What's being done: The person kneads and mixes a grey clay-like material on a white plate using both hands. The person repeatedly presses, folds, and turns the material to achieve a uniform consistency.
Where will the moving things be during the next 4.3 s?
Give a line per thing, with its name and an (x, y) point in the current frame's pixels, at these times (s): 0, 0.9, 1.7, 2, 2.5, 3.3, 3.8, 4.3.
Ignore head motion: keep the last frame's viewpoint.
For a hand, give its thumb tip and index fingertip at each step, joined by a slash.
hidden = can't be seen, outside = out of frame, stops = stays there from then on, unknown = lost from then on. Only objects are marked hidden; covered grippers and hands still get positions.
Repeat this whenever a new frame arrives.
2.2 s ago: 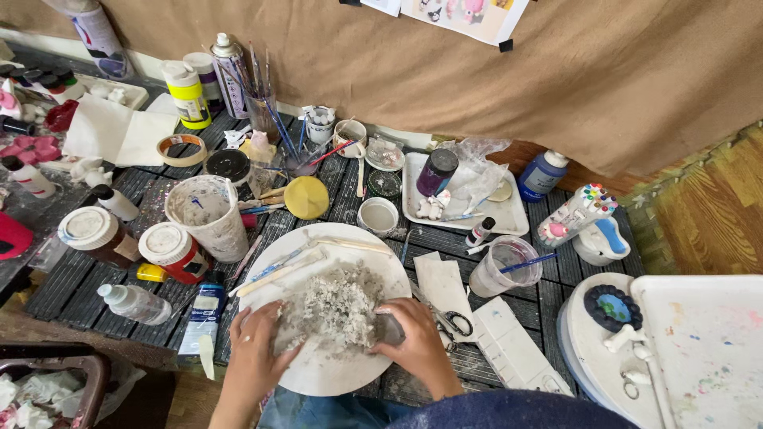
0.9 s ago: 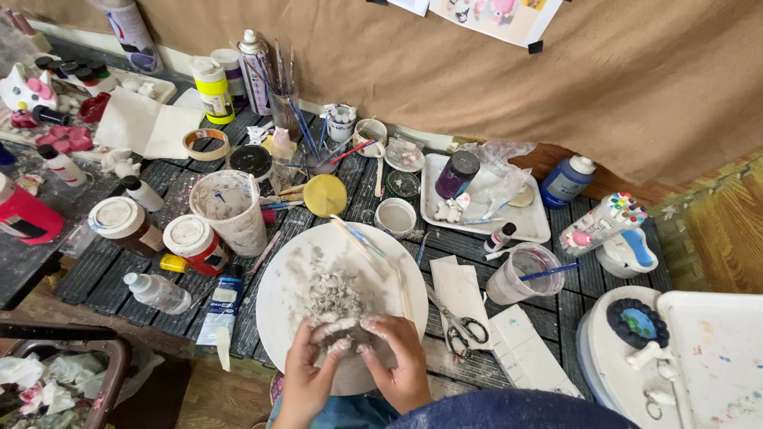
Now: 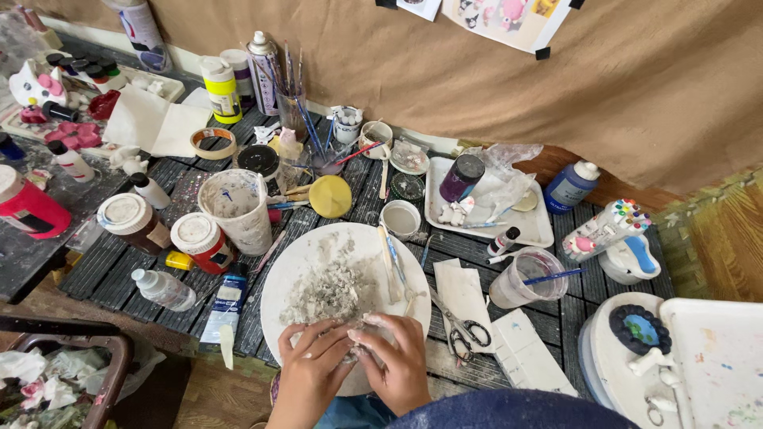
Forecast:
grey clay: (335, 306) (336, 310) (352, 312) (356, 308) (352, 309) (356, 303) (374, 302) (373, 304)
left hand: (351, 365)/(350, 341) (314, 350)/(294, 315) (305, 337)/(289, 305) (330, 343)/(305, 295) (338, 351)/(307, 293) (339, 348)/(309, 297) (365, 324)/(369, 273) (364, 304)/(367, 278)
right hand: (360, 351)/(358, 333) (361, 347)/(374, 309) (360, 357)/(385, 301) (378, 343)/(393, 283) (381, 337)/(390, 282) (386, 311)/(386, 270) (378, 322)/(387, 281) (379, 319)/(388, 281)

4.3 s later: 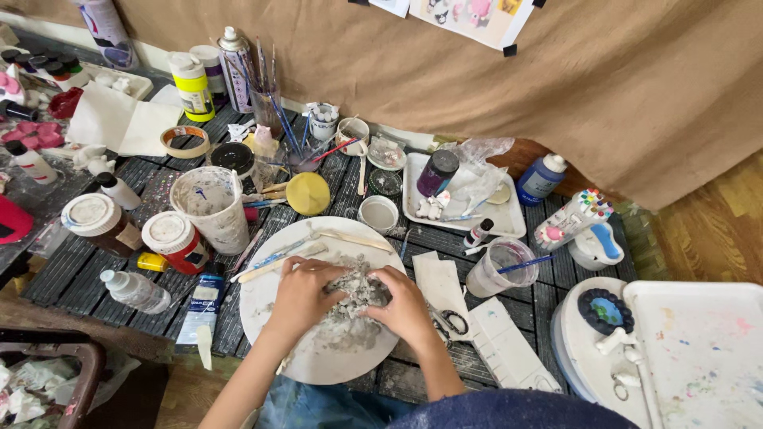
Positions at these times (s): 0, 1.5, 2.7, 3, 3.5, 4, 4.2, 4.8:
grey clay: (354, 298) (334, 297) (335, 297) (332, 295) (330, 297) (344, 298) (350, 297) (341, 291)
left hand: (345, 298)/(347, 273) (318, 306)/(313, 292) (328, 322)/(298, 292) (330, 325)/(296, 294) (330, 326)/(296, 292) (333, 328)/(310, 297) (347, 338)/(328, 290) (346, 339)/(343, 301)
right hand: (360, 312)/(369, 275) (358, 301)/(354, 288) (354, 297)/(354, 282) (343, 292)/(368, 266) (347, 294)/(352, 285) (365, 319)/(377, 295) (377, 301)/(385, 277) (366, 314)/(364, 288)

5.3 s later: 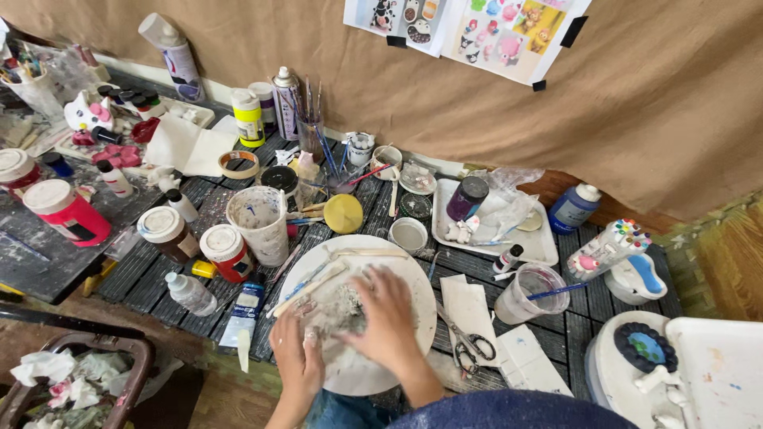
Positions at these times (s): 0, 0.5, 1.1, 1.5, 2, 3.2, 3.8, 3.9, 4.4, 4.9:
grey clay: (346, 307) (352, 311) (364, 308) (368, 313) (372, 305) (363, 305) (370, 306) (375, 306) (362, 306) (363, 317)
left hand: (312, 333)/(297, 310) (313, 330)/(300, 305) (315, 331)/(299, 303) (311, 329)/(299, 302) (319, 336)/(299, 311) (321, 339)/(301, 317) (320, 337)/(302, 313) (321, 338)/(302, 316) (342, 354)/(323, 328) (347, 356)/(329, 330)
right hand: (336, 334)/(356, 280) (356, 324)/(351, 296) (367, 309)/(365, 288) (377, 327)/(378, 301) (396, 330)/(397, 306) (364, 332)/(380, 257) (380, 351)/(384, 262) (389, 331)/(400, 263) (363, 296)/(369, 265) (356, 293)/(370, 262)

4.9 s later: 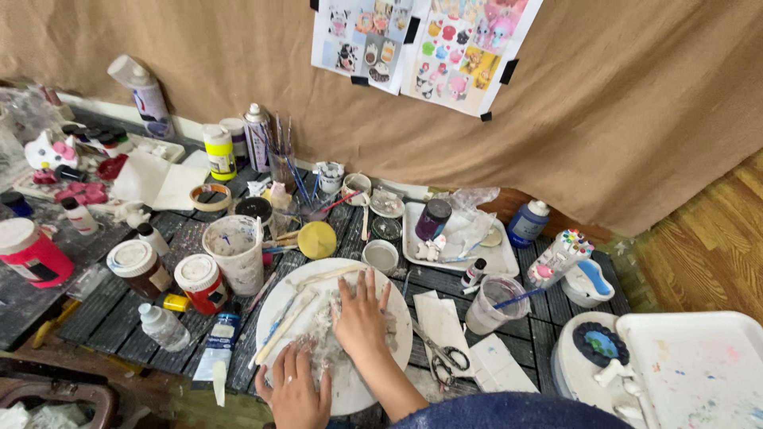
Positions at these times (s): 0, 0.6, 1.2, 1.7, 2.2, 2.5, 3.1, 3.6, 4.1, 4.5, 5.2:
grey clay: (340, 327) (350, 314) (354, 315) (347, 319) (347, 310) (347, 310) (347, 310) (347, 310) (342, 308) stops
long wooden sculpting tool: (284, 327) (284, 327) (286, 301) (261, 286) (325, 321) (338, 345) (320, 350) (309, 361) (247, 289) (281, 278) (273, 287)
left hand: (325, 371)/(307, 346) (284, 351)/(268, 322) (271, 340)/(270, 313) (253, 321)/(251, 306) (306, 351)/(304, 323) (319, 367)/(317, 341) (292, 372)/(287, 351) (273, 380)/(271, 357) (233, 327)/(230, 312) (268, 301)/(269, 284) (282, 360)/(268, 334)
right hand: (332, 308)/(344, 278) (365, 349)/(384, 300) (377, 333)/(383, 300) (385, 326)/(383, 299) (369, 335)/(367, 316) (361, 339)/(357, 332) (349, 351)/(354, 338) (352, 370)/(350, 356) (364, 329)/(376, 300) (351, 329)/(361, 299) (372, 326)/(378, 305)

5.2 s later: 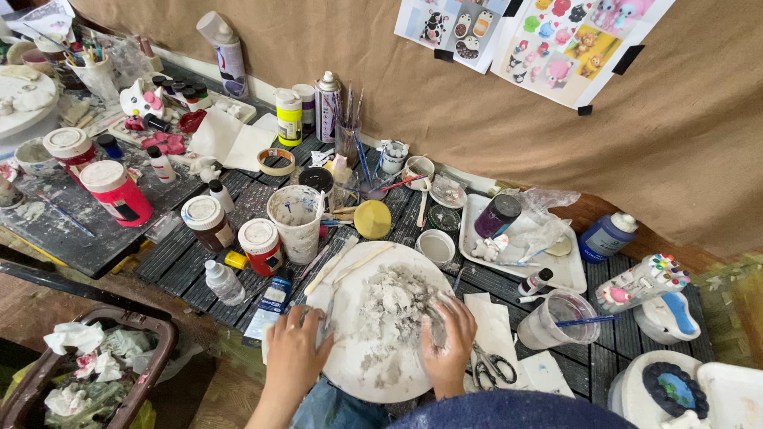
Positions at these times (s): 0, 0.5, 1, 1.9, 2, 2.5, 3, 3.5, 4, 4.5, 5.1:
grey clay: (398, 305) (405, 304) (406, 305) (408, 300) (409, 300) (409, 302) (401, 302) (396, 300) (403, 303) (402, 309) (388, 319)
thin blue clay-smeared brush: (328, 317) (326, 324) (326, 308) (405, 340) (405, 338) (379, 326) (333, 288) (387, 263) stops
left hand: (330, 338)/(320, 310) (309, 345)/(300, 324) (300, 329)/(301, 321) (357, 362)/(354, 355) (353, 361)/(351, 356) (324, 352)/(331, 345) (317, 297)/(315, 280) (372, 318)/(377, 283) (389, 304)/(394, 284) (389, 298)/(390, 288) (370, 329)/(369, 295)
right hand: (425, 322)/(435, 303) (413, 341)/(418, 326) (382, 351)/(386, 330) (403, 346)/(403, 329) (405, 346)/(406, 332) (423, 334)/(420, 330) (399, 327)/(415, 281) (408, 312)/(408, 279) (411, 307)/(410, 283) (410, 307)/(413, 284) (400, 322)/(407, 292)

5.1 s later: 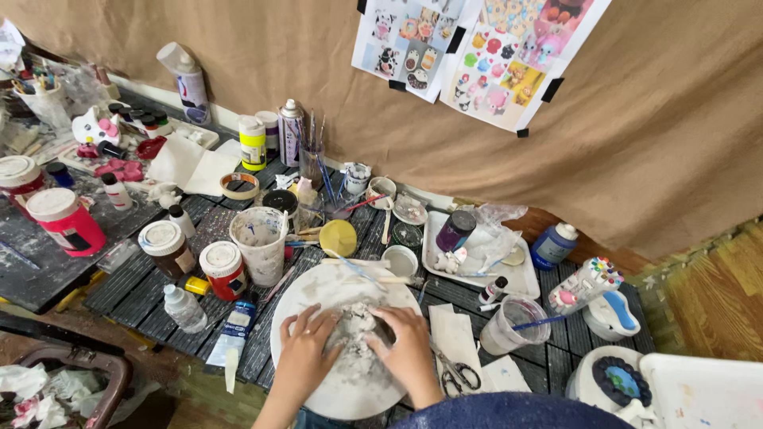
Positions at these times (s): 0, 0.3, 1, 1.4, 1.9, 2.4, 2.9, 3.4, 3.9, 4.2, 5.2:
left hand: (341, 346)/(339, 313) (346, 347)/(337, 308) (344, 352)/(328, 325) (354, 358)/(360, 340) (363, 374)/(364, 355) (338, 356)/(337, 339) (344, 363)/(343, 347) (351, 369)/(347, 353) (356, 370)/(345, 339) (357, 371)/(350, 341) (363, 372)/(356, 345)
right hand: (369, 337)/(374, 307) (363, 337)/(365, 316) (372, 332)/(369, 317) (368, 351)/(368, 316) (379, 369)/(389, 326) (389, 355)/(397, 330) (406, 340)/(413, 315) (386, 346)/(388, 317) (383, 363)/(407, 314) (377, 346)/(381, 317) (384, 335)/(382, 317)

